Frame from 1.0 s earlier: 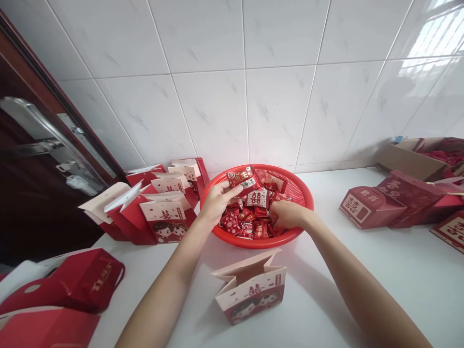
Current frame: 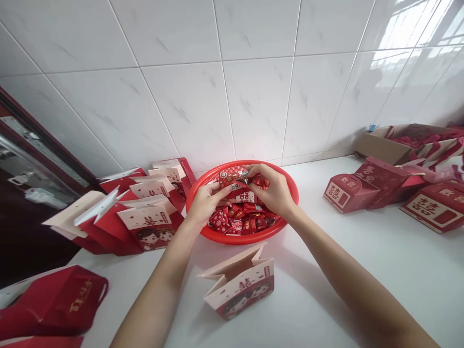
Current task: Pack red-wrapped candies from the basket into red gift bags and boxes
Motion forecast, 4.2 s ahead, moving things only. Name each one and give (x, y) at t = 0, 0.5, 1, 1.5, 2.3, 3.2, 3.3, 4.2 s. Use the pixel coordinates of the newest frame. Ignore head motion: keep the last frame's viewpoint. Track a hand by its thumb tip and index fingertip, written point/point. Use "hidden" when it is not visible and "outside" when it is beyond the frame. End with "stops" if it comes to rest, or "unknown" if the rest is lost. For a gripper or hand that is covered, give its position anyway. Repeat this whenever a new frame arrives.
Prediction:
bunch of red-wrapped candies: (233, 179) (233, 182) (224, 177) (221, 175) (218, 170) (225, 180) (229, 181) (246, 188)
left hand: (239, 187)/(237, 184) (239, 188)/(235, 190) (229, 183)/(226, 183) (227, 181)/(224, 182) (221, 178)/(220, 179) (217, 186)/(223, 187) (221, 185)/(227, 187) (223, 279)/(226, 289)
right hand: (251, 182)/(248, 180) (251, 186)/(240, 185) (254, 181)/(244, 176) (239, 214)/(236, 216) (246, 183)/(246, 189) (234, 180)/(246, 191) (235, 180)/(246, 188) (259, 196)/(277, 195)

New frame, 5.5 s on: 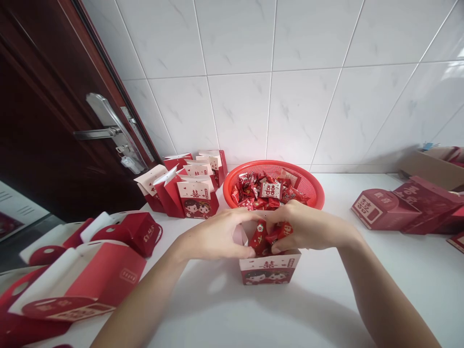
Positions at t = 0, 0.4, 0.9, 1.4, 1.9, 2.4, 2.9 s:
red and cream gift bag with cartoon couple: (269, 263) (268, 261) (270, 259) (270, 264) (269, 254) (271, 233) (263, 225)
bunch of red-wrapped candies: (269, 235) (277, 231) (289, 214) (268, 256) hidden hidden hidden
left hand: (252, 252)/(266, 221) (254, 254)/(274, 223) (253, 256)/(275, 223) (265, 269)/(279, 234) (253, 241)/(268, 227) (250, 191)/(255, 188) (249, 194)/(249, 182)
right hand: (276, 246)/(271, 247) (276, 241)/(271, 246) (267, 225)/(280, 231) (283, 253)/(258, 267) (292, 238)/(279, 198) (274, 208)/(285, 209) (278, 192)/(269, 181)

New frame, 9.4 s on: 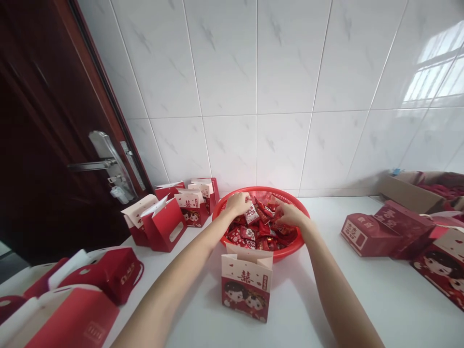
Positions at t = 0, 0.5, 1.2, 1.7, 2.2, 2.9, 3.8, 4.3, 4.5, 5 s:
small bunch of red and gold wrapped candies: hidden (282, 205) (268, 209) (261, 197) (259, 199) (258, 202) (276, 190) stops
left hand: (252, 200)/(248, 202) (253, 214)/(261, 213) (259, 208)/(265, 209) (261, 196)/(262, 195) (260, 196)/(259, 200) (257, 193)/(259, 195) (259, 238)/(265, 238) (261, 254)/(257, 246) (259, 256)/(259, 247) (262, 217)/(268, 211)
right hand: (279, 223)/(275, 217) (283, 199)/(282, 196) (266, 209)/(270, 214) (260, 206)/(260, 205) (260, 206)/(263, 212) (260, 212)/(263, 219) (272, 192)/(273, 197) stops

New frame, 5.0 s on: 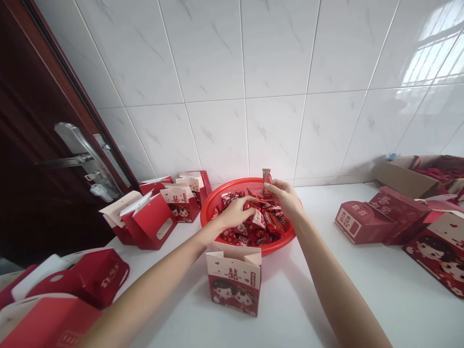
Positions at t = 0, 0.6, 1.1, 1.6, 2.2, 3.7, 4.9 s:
left hand: (254, 210)/(260, 203) (246, 190)/(245, 185) (245, 194)/(250, 188) (249, 198)/(252, 187) (250, 193)/(254, 192) (251, 235)/(256, 230) (224, 243)/(239, 244)
right hand: (263, 183)/(266, 189) (260, 188)/(262, 191) (264, 182)/(264, 186) (261, 185)/(262, 189) (257, 190)/(257, 186) (263, 184)/(265, 182) (256, 183)/(259, 180)

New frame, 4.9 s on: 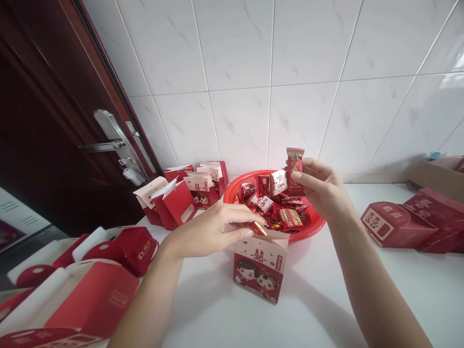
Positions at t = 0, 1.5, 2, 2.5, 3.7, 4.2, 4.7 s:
red and cream gift bag with cartoon couple: (260, 265) (256, 265) (254, 271) (256, 271) (256, 270) (258, 260) (245, 238)
small bunch of red and gold wrapped candies: (294, 169) (277, 213) (257, 238) (257, 236) hidden hidden hidden
left hand: (254, 230)/(267, 232) (246, 248)/(252, 233) (251, 264)/(257, 233) (253, 262)/(256, 229) (253, 261)/(256, 227) (249, 245)/(255, 231) (243, 198)/(245, 177)
right hand: (291, 173)/(292, 170) (277, 218)/(272, 216) (259, 240)/(245, 243) (256, 232)/(254, 240) (263, 247)/(250, 250) (278, 240)/(287, 234) (273, 218)/(287, 223)

